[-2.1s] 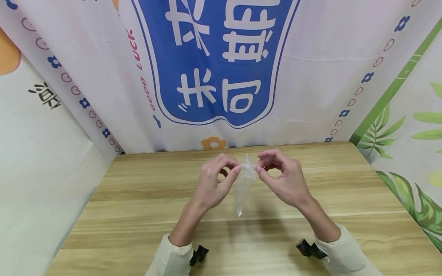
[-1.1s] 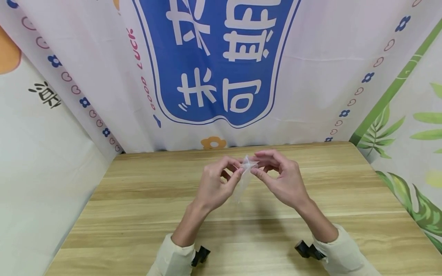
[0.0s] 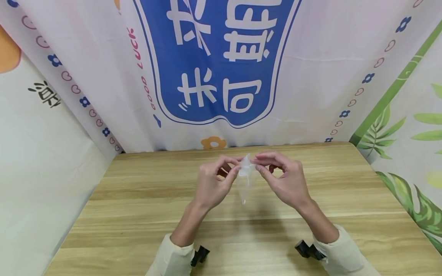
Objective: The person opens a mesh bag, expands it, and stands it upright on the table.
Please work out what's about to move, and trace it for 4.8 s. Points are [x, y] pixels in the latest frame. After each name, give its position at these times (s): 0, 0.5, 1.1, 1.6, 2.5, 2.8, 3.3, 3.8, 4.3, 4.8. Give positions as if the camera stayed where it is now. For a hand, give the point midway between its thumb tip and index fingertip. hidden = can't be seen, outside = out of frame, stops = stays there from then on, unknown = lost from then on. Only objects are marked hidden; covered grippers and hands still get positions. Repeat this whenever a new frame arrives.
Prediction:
white mesh drawstring bag: [246, 176] [244, 179] [243, 175] [246, 176] [253, 166] [250, 167] [250, 170] [250, 172] [254, 164] [249, 167]

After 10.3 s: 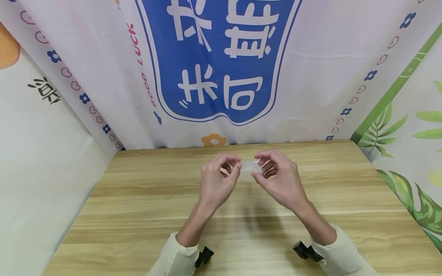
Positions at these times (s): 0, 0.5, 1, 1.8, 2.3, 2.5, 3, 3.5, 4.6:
right hand: [248, 166] [252, 161] [257, 159] [252, 161] [251, 161] [252, 161] [249, 163] [246, 167] [252, 162]

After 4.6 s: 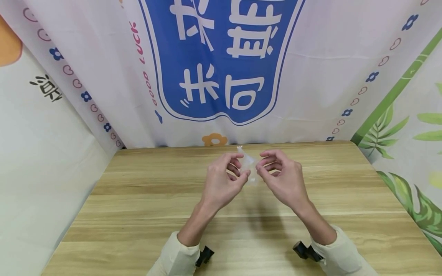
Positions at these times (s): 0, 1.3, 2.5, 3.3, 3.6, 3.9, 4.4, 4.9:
left hand: [240, 165] [235, 161] [238, 163] [236, 161] [237, 161] [237, 160] [233, 161] [231, 160]

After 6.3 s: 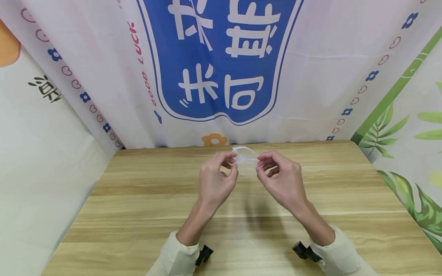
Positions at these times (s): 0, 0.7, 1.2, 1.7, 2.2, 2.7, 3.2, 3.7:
left hand: [229, 160] [231, 159] [232, 159] [235, 161] [238, 162] [235, 161] [241, 165] [235, 159]

